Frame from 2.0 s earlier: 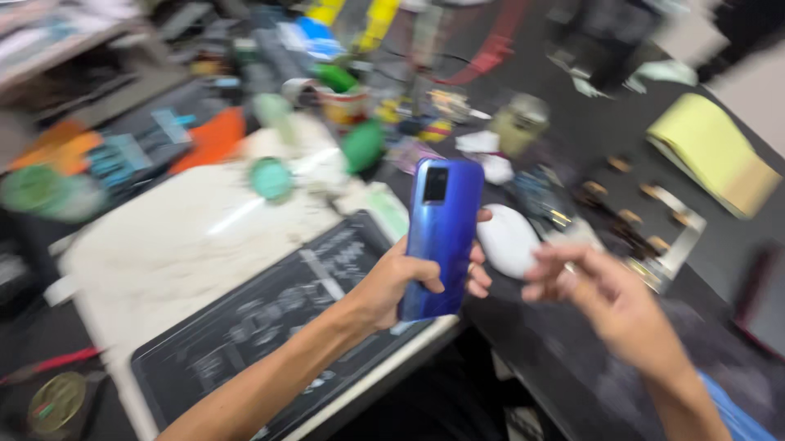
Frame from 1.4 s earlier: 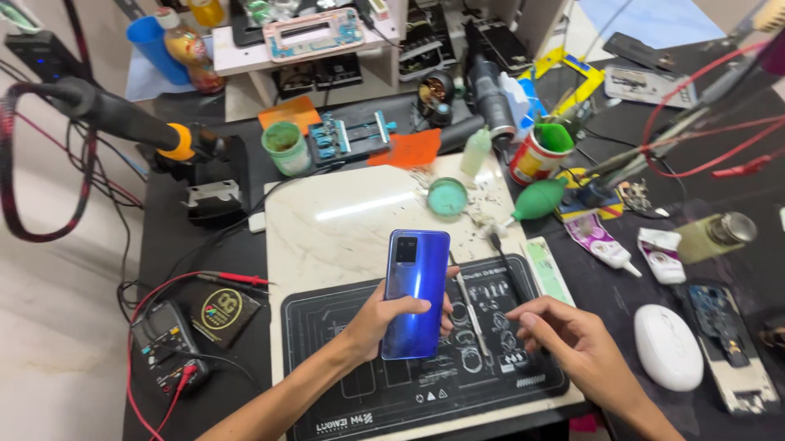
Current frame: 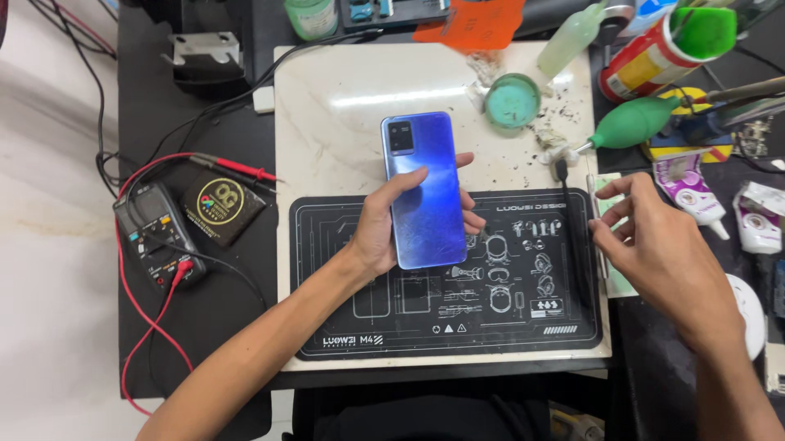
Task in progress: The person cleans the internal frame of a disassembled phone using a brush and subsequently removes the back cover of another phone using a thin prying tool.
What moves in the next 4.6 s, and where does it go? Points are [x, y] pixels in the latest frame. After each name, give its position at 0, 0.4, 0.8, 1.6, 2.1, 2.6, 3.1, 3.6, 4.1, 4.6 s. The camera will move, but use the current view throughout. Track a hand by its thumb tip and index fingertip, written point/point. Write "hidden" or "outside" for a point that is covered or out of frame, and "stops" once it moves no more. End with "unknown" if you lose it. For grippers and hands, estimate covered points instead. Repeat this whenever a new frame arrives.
blue smartphone: [423, 190] [421, 187] [431, 190] [443, 209] [438, 211] [433, 208] [429, 208] [388, 185] [387, 195] [408, 224]
thin flat prying tool with black 'Curved' label: hidden hidden hidden hidden hidden hidden hidden [521, 224] [551, 199] [558, 224]
left hand: [422, 168]/[470, 158] [428, 179]/[471, 152] [442, 177]/[475, 150] [460, 206]/[490, 174] [457, 191]/[482, 175] [453, 183]/[477, 175] [438, 177]/[478, 177] [370, 148]/[430, 144] [360, 158]/[433, 156] [417, 211]/[456, 192]
right hand: [593, 227]/[610, 197] [544, 230]/[540, 226] [476, 259]/[465, 264] [472, 268]/[464, 279] [476, 281]/[471, 282] outside outside [529, 238]/[559, 183] [511, 227]/[507, 211] [491, 228]/[494, 223]

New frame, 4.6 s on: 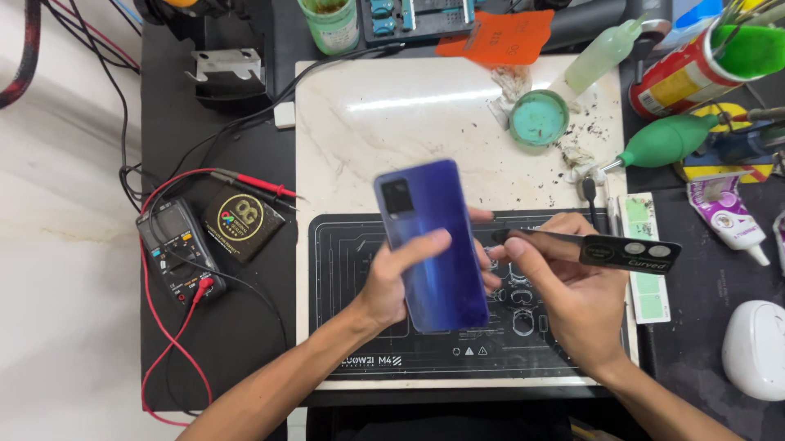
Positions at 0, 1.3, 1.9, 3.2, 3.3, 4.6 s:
blue smartphone: [432, 246] [384, 212] [388, 212] [389, 214] [389, 214] [475, 226]
thin flat prying tool with black 'Curved' label: [591, 250] [555, 277] [545, 252] [539, 260] [539, 265] [637, 174]
left hand: [442, 235]/[481, 212] [386, 212]/[429, 176] [386, 206]/[434, 178] [383, 206]/[432, 177] [381, 204]/[430, 177] [510, 299]/[521, 287]
right hand: [519, 251]/[522, 245] [486, 283]/[485, 264] [484, 275]/[475, 270] [480, 281]/[473, 277] [479, 281]/[473, 278] [575, 215]/[557, 205]

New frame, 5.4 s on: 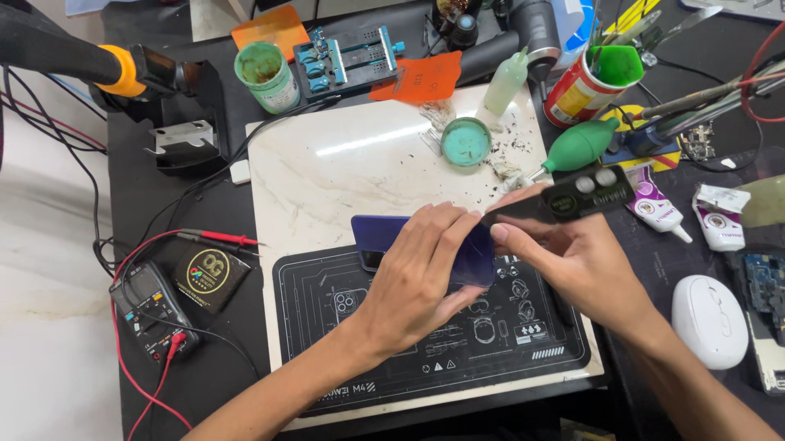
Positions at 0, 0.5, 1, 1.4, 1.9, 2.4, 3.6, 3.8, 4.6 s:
blue smartphone: [424, 250] [419, 244] [418, 244] [417, 243] stops
thin flat prying tool with black 'Curved' label: [558, 202] [563, 227] [566, 226] [572, 229] [557, 229] [571, 231] [571, 235] [569, 238] [555, 237]
left hand: [478, 292]/[476, 212] [478, 287]/[470, 210] [479, 286]/[471, 213] [477, 284]/[469, 209] [478, 284]/[470, 210] [476, 282]/[466, 207] [476, 279]/[461, 204] stops
right hand: [505, 235]/[502, 206] [504, 233]/[505, 222] [498, 231]/[504, 219] [502, 230]/[507, 221] [492, 233]/[498, 226] [501, 231]/[507, 221] [498, 233]/[506, 230] [500, 237]/[504, 234] [491, 243]/[494, 238]

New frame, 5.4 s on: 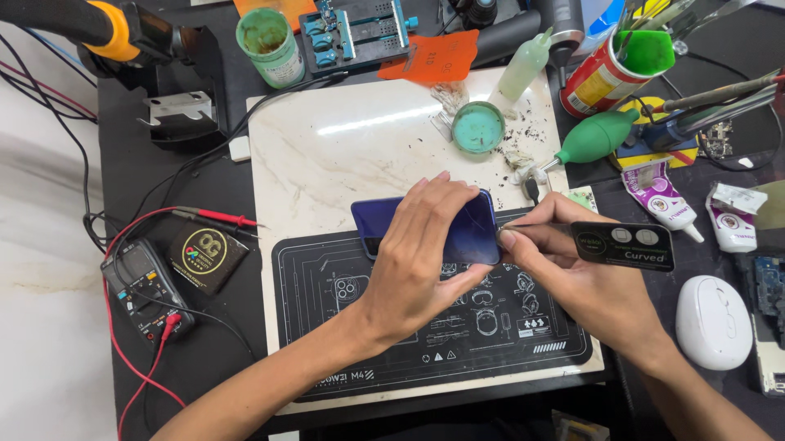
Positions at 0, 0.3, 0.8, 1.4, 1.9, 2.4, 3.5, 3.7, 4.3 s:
blue smartphone: [426, 229] [424, 229] [426, 225] [423, 226] [420, 228] [432, 239] [428, 238] [425, 233] [387, 243]
thin flat prying tool with black 'Curved' label: [584, 241] [571, 242] [594, 240] [582, 247] [577, 246] [597, 264] [577, 273] [575, 279] [543, 276]
left hand: [486, 270]/[470, 191] [487, 269]/[471, 193] [485, 265]/[463, 186] [485, 265]/[462, 189] [485, 267]/[457, 188] [497, 276]/[454, 198] [489, 270]/[472, 232] [483, 263]/[467, 231] [451, 272]/[435, 240]
right hand: [510, 242]/[513, 236] [504, 245]/[509, 242] [520, 241]/[526, 236] [510, 248]/[514, 242] [501, 248]/[513, 246] [516, 259]/[526, 253] [502, 267]/[508, 258] [502, 273]/[505, 254] [464, 272]/[463, 246]

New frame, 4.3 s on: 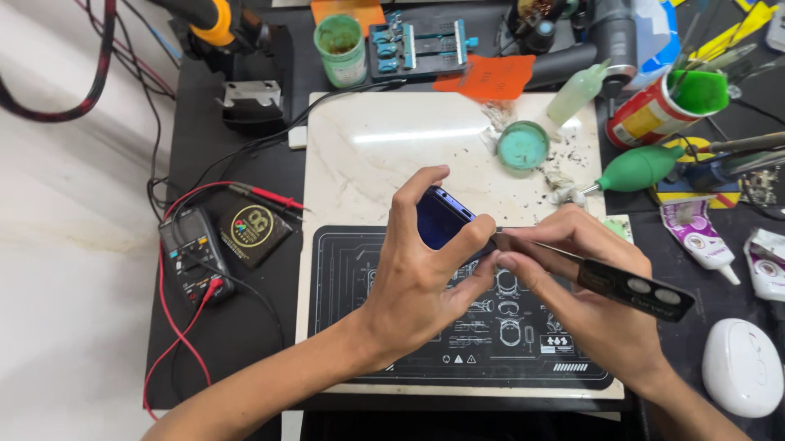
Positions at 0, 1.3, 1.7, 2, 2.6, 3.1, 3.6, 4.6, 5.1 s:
thin flat prying tool with black 'Curved' label: [591, 276] [565, 304] [562, 298] [565, 293] [562, 298] [576, 302] [551, 305] [532, 310] [523, 307]
left hand: [498, 263]/[492, 228] [481, 262]/[470, 224] [479, 264]/[471, 225] [461, 277]/[470, 227] [456, 274]/[470, 223] [490, 257]/[473, 230] [481, 252]/[470, 235] [454, 232]/[465, 238] [458, 232]/[466, 238]
right hand: [512, 264]/[514, 239] [493, 264]/[500, 245] [493, 264]/[499, 246] [496, 266]/[502, 246] [496, 269]/[502, 258] [504, 269]/[508, 256] [486, 271]/[492, 262] [478, 278]/[485, 269] [471, 273]/[480, 267]

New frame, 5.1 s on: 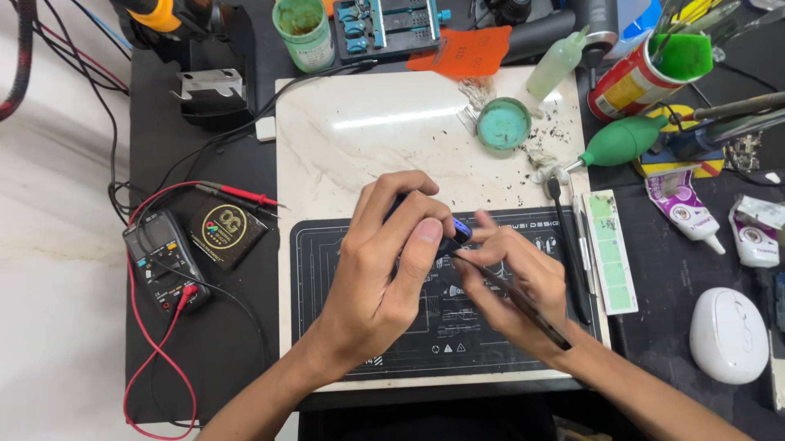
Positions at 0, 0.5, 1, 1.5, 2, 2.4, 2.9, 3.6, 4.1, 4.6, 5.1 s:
thin flat prying tool with black 'Curved' label: [513, 298] [525, 300] [550, 305] [527, 326] [524, 326] [505, 317] [503, 318] [508, 325] [501, 316] [497, 317] [490, 309]
left hand: [437, 228]/[447, 232] [438, 237]/[450, 232] [454, 262]/[438, 241] [451, 280]/[446, 263] [449, 281]/[445, 265] [451, 283]/[447, 266] [449, 285]/[448, 266] [450, 288]/[449, 269] [454, 286]/[451, 269] [457, 282]/[449, 266] [453, 284]/[450, 263]
right hand: [459, 265]/[466, 259] [470, 267]/[476, 263] [484, 275]/[491, 260] [465, 287]/[474, 276] [464, 282]/[472, 274] [456, 286]/[465, 279] [453, 286]/[463, 279] [453, 286]/[464, 281] [446, 280]/[461, 278] [443, 283]/[460, 279] [442, 288]/[456, 279]

